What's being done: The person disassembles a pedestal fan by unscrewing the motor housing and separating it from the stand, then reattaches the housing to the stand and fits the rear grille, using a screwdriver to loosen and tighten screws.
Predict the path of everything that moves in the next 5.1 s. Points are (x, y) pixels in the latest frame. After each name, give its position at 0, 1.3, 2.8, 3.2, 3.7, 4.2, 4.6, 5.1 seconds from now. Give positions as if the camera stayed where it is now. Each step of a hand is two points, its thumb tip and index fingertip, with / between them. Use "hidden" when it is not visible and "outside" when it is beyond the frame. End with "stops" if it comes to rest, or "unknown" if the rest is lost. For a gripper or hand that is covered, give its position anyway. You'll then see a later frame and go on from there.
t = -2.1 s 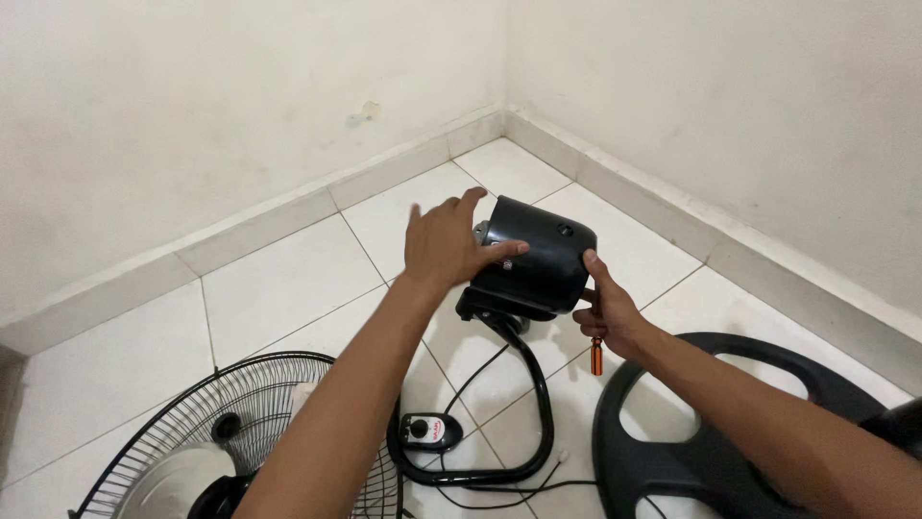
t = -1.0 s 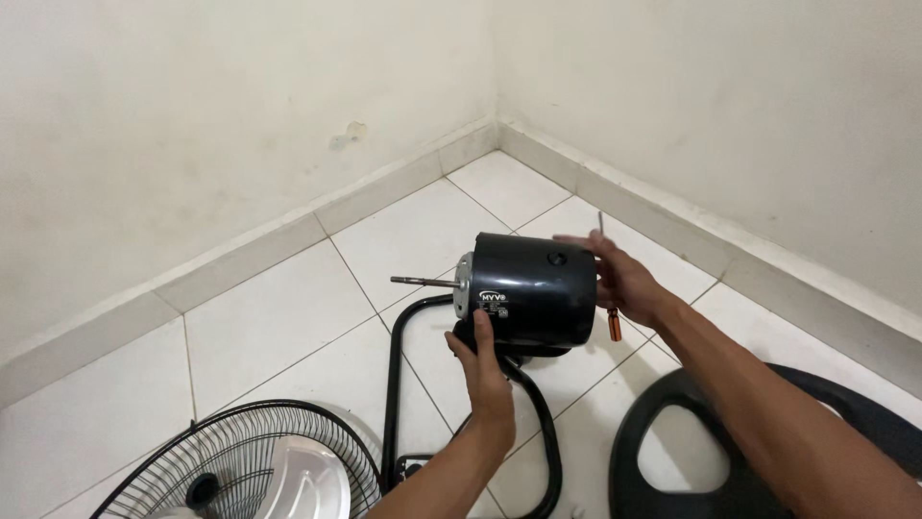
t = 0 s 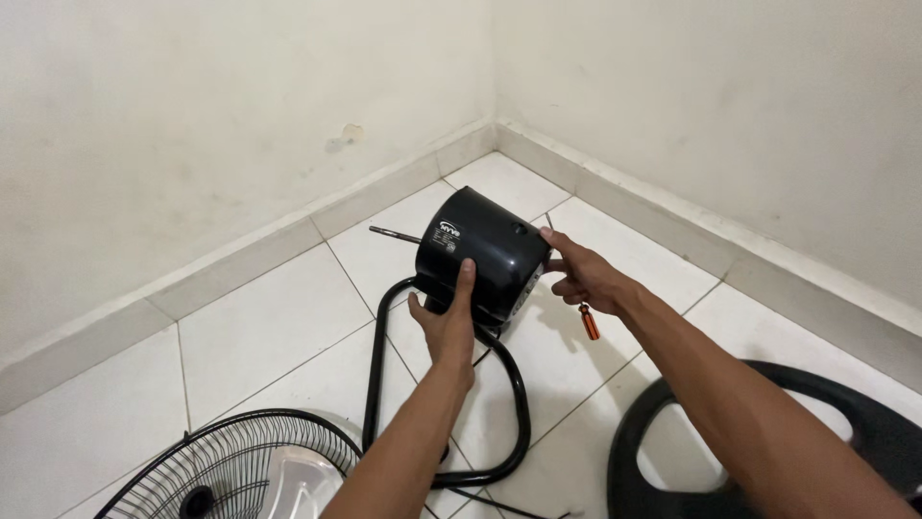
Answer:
black fan motor housing on tubular stand: (481, 254) (480, 295) (461, 275) (468, 284) (465, 281) (459, 283) (461, 285) (461, 298)
orange-handled screwdriver: (586, 314) (572, 413) (568, 351) hidden hidden hidden hidden hidden
left hand: (471, 267)/(414, 299) (448, 291)/(446, 277) (433, 294)/(392, 283) (416, 288)/(415, 280) (420, 291)/(414, 280) (422, 291)/(402, 282) (406, 289)/(394, 282) (408, 318)/(410, 322)
right hand: (549, 231)/(533, 257) (508, 327)/(536, 303) (513, 273)/(513, 298) (493, 293)/(508, 244) (478, 319)/(499, 234) (478, 321)/(496, 236) (502, 331)/(517, 265) (518, 313)/(530, 281)

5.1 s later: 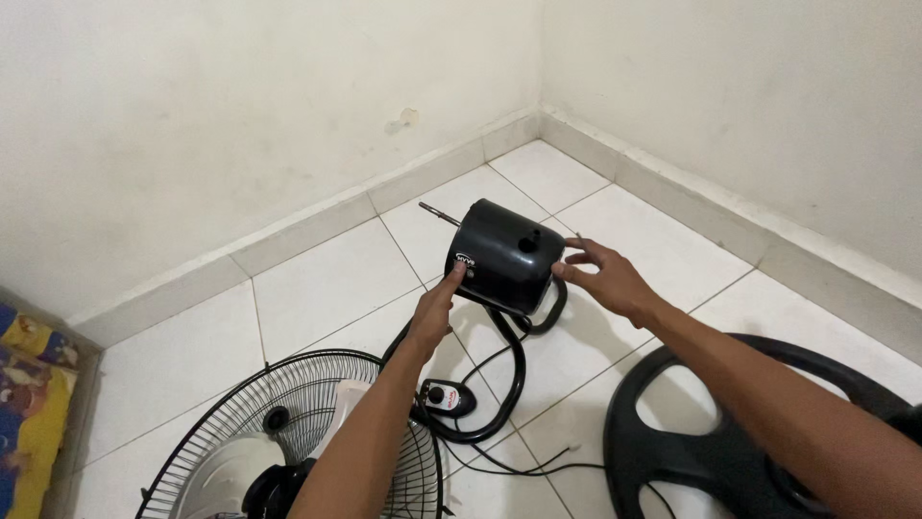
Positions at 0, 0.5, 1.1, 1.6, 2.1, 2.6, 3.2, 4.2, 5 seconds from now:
black fan motor housing on tubular stand: (504, 257) (511, 253) (519, 255) (518, 251) (540, 249) (593, 201) (494, 221) (495, 232) (486, 232)
orange-handled screwdriver: hidden hidden hidden (668, 349) (592, 368) (674, 336) (660, 366) (673, 337) (537, 263)
left hand: (458, 269)/(456, 279) (453, 259)/(431, 252) (497, 236)/(481, 237) (428, 310)/(416, 305) (440, 385)/(417, 377) (449, 394)/(476, 365) (531, 449)/(511, 432) (429, 312)/(414, 303) (476, 291)/(461, 294)
right hand: (555, 270)/(567, 246) (562, 261)/(581, 238) (530, 240)/(566, 245) (565, 352)/(584, 336) (519, 409)/(513, 385) (598, 338)/(594, 310) (584, 382)/(580, 357) (635, 376)/(631, 370) (534, 288)/(540, 265)

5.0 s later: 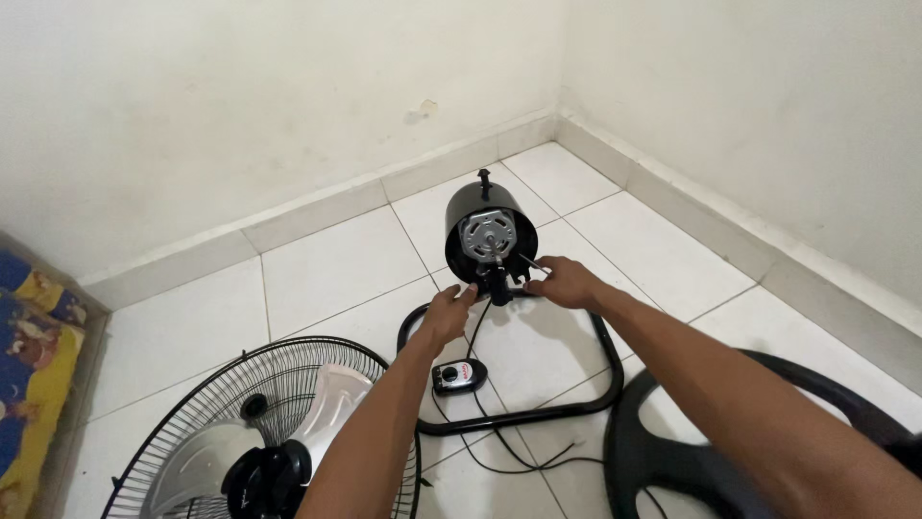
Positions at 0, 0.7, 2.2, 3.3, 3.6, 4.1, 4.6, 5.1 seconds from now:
orange-handled screwdriver: (537, 265) (526, 279) (584, 345) (605, 341) (589, 339) hidden hidden hidden
left hand: (475, 289)/(460, 292) (466, 267)/(483, 272) (464, 289)/(446, 278) (474, 280)/(477, 290) (477, 277)/(479, 291) (481, 286)/(482, 293) (464, 268)/(451, 246) (467, 281)/(445, 244)
right hand: (532, 290)/(541, 267) (511, 287)/(513, 283) (524, 285)/(520, 271) (532, 289)/(532, 282) (531, 277)/(528, 280) (533, 280)/(536, 285) (538, 257)/(544, 239) (538, 257)/(538, 226)

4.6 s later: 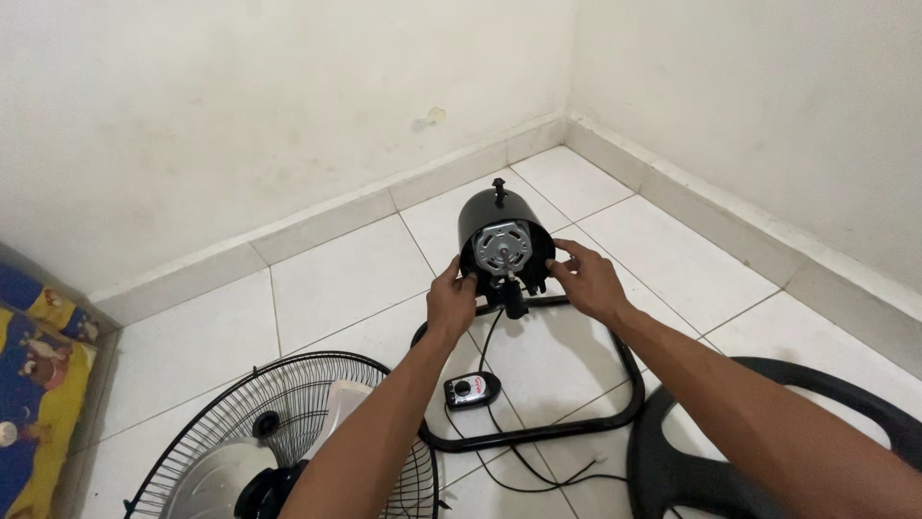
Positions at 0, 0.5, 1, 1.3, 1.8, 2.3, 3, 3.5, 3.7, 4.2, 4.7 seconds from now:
silver three-blade fan propeller: (271, 490) (271, 490) (271, 490) (271, 490) (271, 490) (271, 490) (280, 479) (241, 484) (199, 490) (221, 501) (277, 492)
round black vented motor cover plate: hidden hidden hidden hidden hidden (347, 498) (347, 498) (331, 482) (341, 481) (407, 408) (543, 351)
left hand: (473, 276)/(460, 254) (476, 290)/(454, 252) (470, 271)/(456, 244) (464, 261)/(458, 244) (477, 281)/(451, 247) (353, 359)/(353, 336) (312, 495)/(302, 441) (268, 489)/(268, 470) (223, 492)/(227, 434) (262, 494)/(240, 465) (408, 353)/(394, 376)
right hand: (550, 265)/(555, 246) (550, 266)/(549, 234) (546, 262)/(552, 252) (547, 261)/(551, 254) (550, 266)/(553, 256) (499, 390)/(506, 378) (478, 415)/(480, 399) outside/(347, 460) outside/(340, 479) (433, 371)/(431, 380) (586, 318)/(573, 329)

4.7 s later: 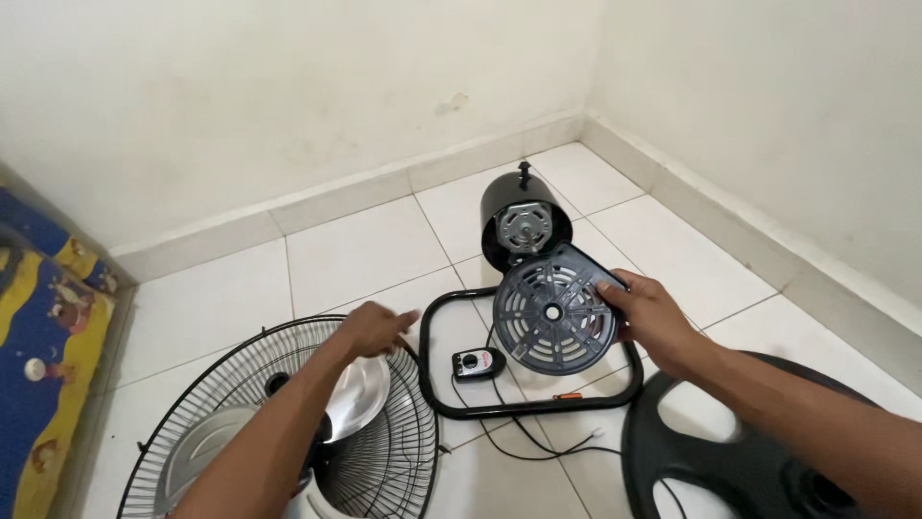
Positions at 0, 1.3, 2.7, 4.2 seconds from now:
round black vented motor cover plate: (555, 311) (529, 253) (556, 240) (519, 237)
left hand: (422, 311)/(405, 335) (487, 260)/(483, 251) (506, 197)/(509, 189) (484, 241)/(477, 246)
right hand: (598, 282)/(584, 294) (571, 260)/(565, 257) (601, 228)/(591, 228) (557, 232)/(550, 226)

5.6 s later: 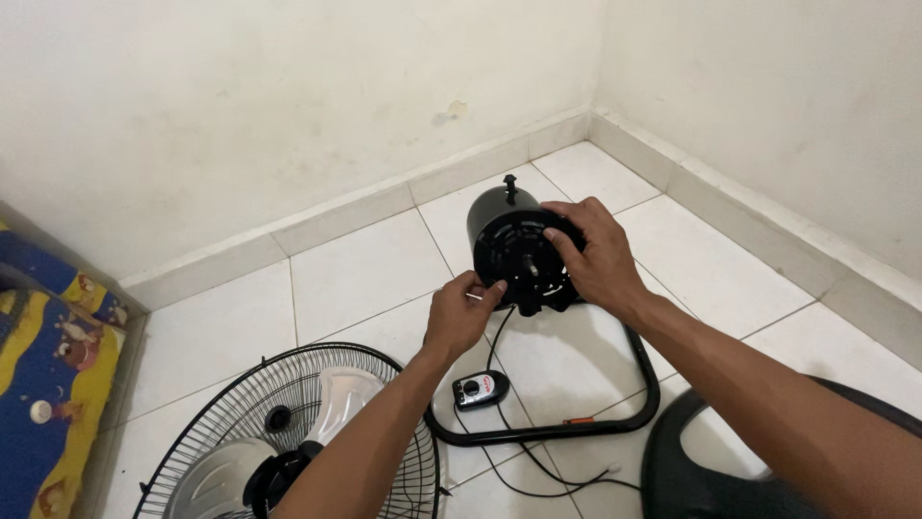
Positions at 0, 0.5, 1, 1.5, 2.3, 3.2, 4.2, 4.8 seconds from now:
round black vented motor cover plate: (529, 262) (549, 296) (631, 356) (592, 338) (584, 350) (596, 347) (554, 291) (532, 292)
left hand: (502, 285)/(492, 295) (469, 278)/(475, 281) (510, 270)/(524, 272) (519, 259)/(532, 273) (533, 262)/(540, 275) (527, 258)/(542, 268) (508, 279)/(520, 282) (489, 290)/(495, 290)
right hand: (548, 232)/(544, 208) (571, 259)/(554, 244) (577, 278)/(567, 268) (533, 261)/(534, 263) (543, 257)/(546, 260) (549, 261)/(546, 281) (605, 223)/(581, 256) (578, 289)/(569, 292)

